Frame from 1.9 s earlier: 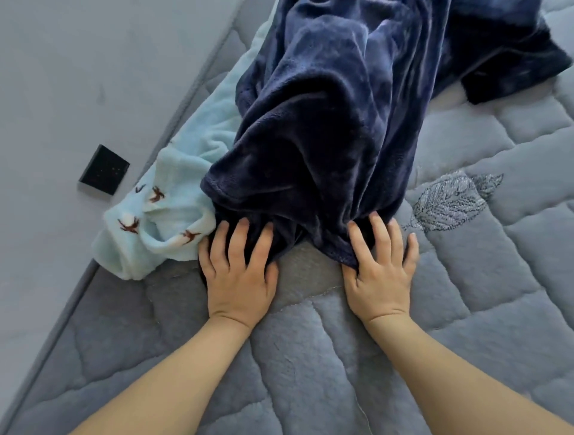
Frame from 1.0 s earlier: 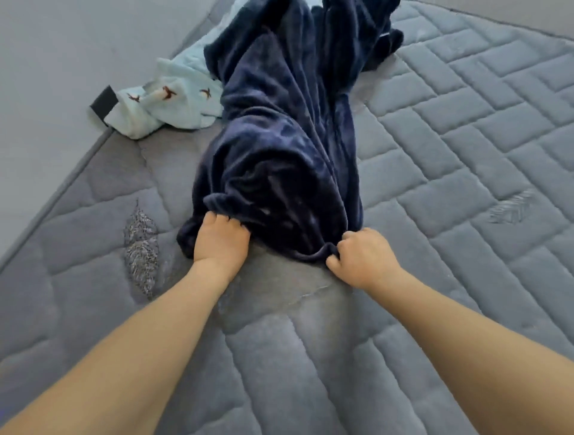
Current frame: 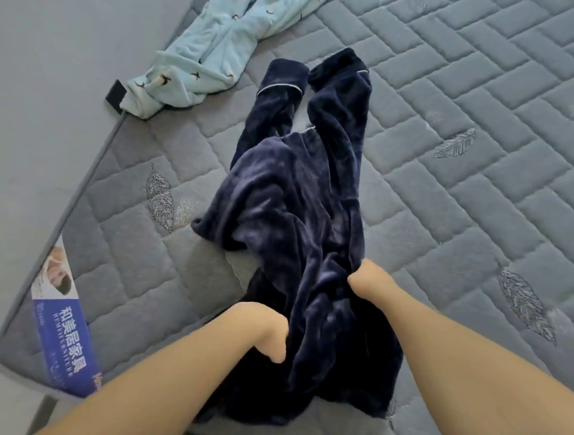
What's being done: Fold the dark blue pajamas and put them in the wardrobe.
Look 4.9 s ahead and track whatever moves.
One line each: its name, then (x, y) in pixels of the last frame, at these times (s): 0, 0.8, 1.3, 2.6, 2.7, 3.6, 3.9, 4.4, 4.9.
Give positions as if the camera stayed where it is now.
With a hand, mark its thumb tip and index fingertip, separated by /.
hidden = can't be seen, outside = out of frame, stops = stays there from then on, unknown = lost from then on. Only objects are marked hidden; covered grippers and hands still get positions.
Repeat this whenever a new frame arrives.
dark blue velvet pajama top: (300, 260) (335, 300) (318, 293) (517, 297) (529, 307) (549, 325) (510, 332) (513, 253) (499, 226)
left hand: (276, 354)/(269, 352) (323, 293)/(312, 270) (234, 273)/(239, 261) outside outside outside (469, 222)/(452, 195) (504, 121)/(501, 117) (466, 154)/(450, 149)
right hand: (358, 281)/(357, 279) (353, 206)/(363, 179) (345, 188)/(352, 185) outside outside outside outside outside (553, 174)/(561, 155)

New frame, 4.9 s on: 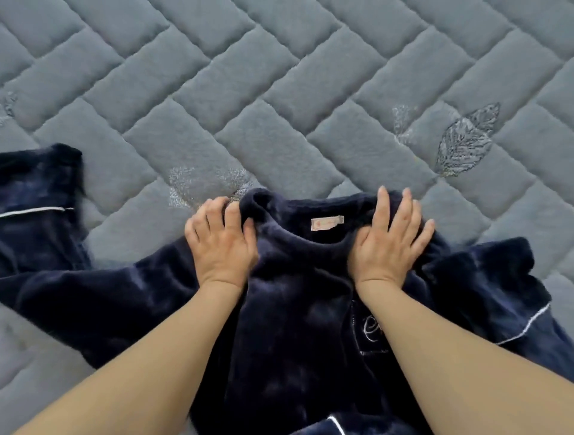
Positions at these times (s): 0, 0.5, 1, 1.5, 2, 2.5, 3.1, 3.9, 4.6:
dark blue velvet pajama top: (300, 332) (279, 319) (288, 335) (248, 338) (199, 362) (228, 341) (256, 337) (325, 392) (379, 385)
left hand: (246, 221)/(231, 211) (216, 188)/(196, 162) (231, 282)/(224, 241) (36, 315)/(47, 246) outside (59, 296)/(45, 260) (158, 299)/(124, 266) outside/(412, 382) (525, 298)/(511, 296)
right hand: (373, 230)/(385, 192) (375, 227)/(390, 189) (342, 226)/(354, 182) (233, 209)/(251, 180) (235, 213)/(254, 182) (231, 211)/(247, 180) (222, 208)/(242, 176) outside outside

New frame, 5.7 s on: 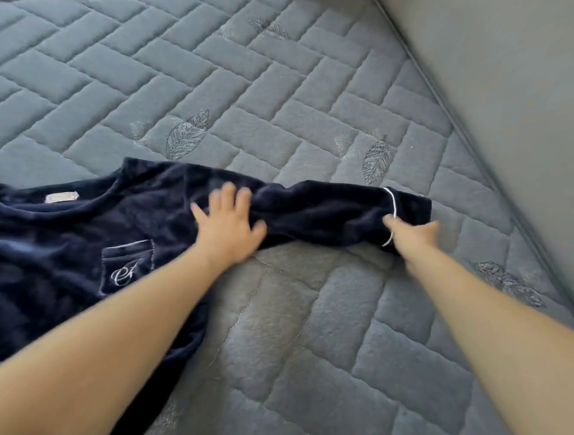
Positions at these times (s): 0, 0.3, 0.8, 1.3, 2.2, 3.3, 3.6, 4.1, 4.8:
dark blue velvet pajama top: (81, 278) (95, 279) (92, 285) (59, 325) outside (15, 427) (27, 426) (35, 426) (15, 430)
left hand: (260, 225)/(242, 193) (235, 236)/(247, 202) (231, 284)/(272, 239) (115, 297)/(103, 263) outside outside outside outside outside
right hand: (387, 218)/(433, 226) (402, 244)/(398, 232) (309, 255)/(315, 229) (251, 292)/(283, 274) outside/(2, 351) outside outside outside/(191, 407) outside

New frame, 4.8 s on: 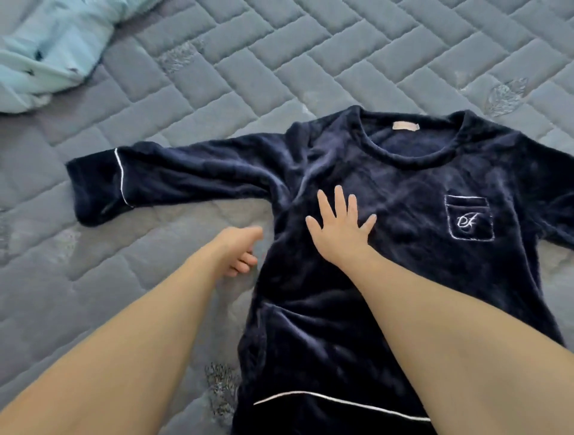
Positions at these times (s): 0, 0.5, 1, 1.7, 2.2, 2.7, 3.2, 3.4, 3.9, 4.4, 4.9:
dark blue velvet pajama top: (395, 278) (380, 244) (334, 231) (366, 225) (390, 213) (390, 210) (411, 244) (404, 246) (397, 238) (389, 255) (351, 248)
left hand: (262, 237)/(255, 251) (180, 174)/(185, 185) (82, 185)/(79, 190) (232, 132)/(220, 116) (348, 111)/(335, 120) (347, 103)/(335, 121) (358, 166)/(340, 180) (379, 164)/(366, 151) (362, 184)/(352, 158) (370, 175)/(356, 150) (162, 212)/(130, 213)
right hand: (310, 216)/(322, 191) (305, 206)/(319, 188) (253, 180)/(272, 162) (401, 146)/(426, 124) (444, 122)/(457, 115) (448, 116)/(452, 125) (484, 169)/(480, 180) (438, 173)/(448, 158) (422, 191)/(431, 167) (429, 182)/(440, 161) (263, 185)/(274, 159)

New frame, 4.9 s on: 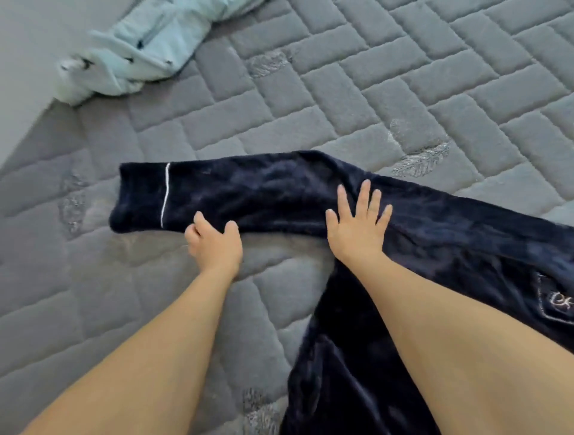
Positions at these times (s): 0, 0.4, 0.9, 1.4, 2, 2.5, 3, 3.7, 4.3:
dark blue velvet pajama top: (422, 305) (379, 287) (440, 351) (458, 340) (526, 333) outside (517, 369) (477, 319) (473, 298)
left hand: (225, 220)/(193, 215) (177, 211)/(171, 218) (320, 171)/(316, 164) outside outside outside (536, 213)/(509, 235) (440, 211)/(421, 179) (420, 219)/(402, 185)
right hand: (331, 211)/(348, 185) (307, 220)/(321, 194) (418, 251)/(403, 240) outside outside outside (520, 302)/(502, 273) (515, 256)/(551, 229) (502, 256)/(537, 226)

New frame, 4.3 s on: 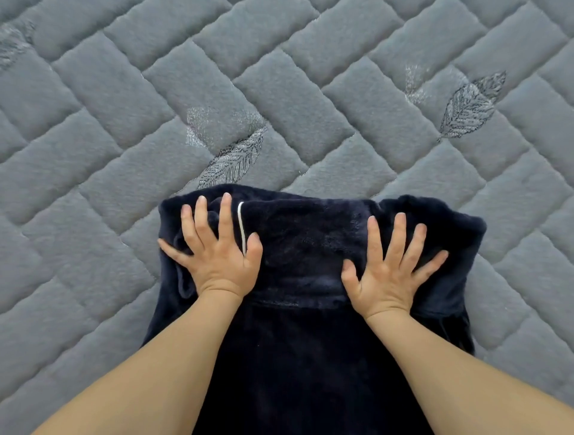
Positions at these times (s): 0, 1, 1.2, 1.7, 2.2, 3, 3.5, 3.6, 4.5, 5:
dark blue velvet pajama top: (309, 323) (305, 390) (304, 386) (309, 388) (318, 304) (315, 288) (315, 298) (303, 293) (277, 289) outside
left hand: (253, 235)/(224, 198) outside outside outside/(173, 430) (245, 221)/(235, 187) (258, 213)/(246, 195) (163, 270)/(153, 254) (171, 277)/(171, 265) (163, 273)/(160, 256) outside
right hand: (347, 257)/(375, 215) outside outside outside (419, 228)/(416, 204) (389, 218)/(392, 205) (199, 205)/(235, 204) (198, 191)/(230, 201) (195, 191)/(233, 193) outside

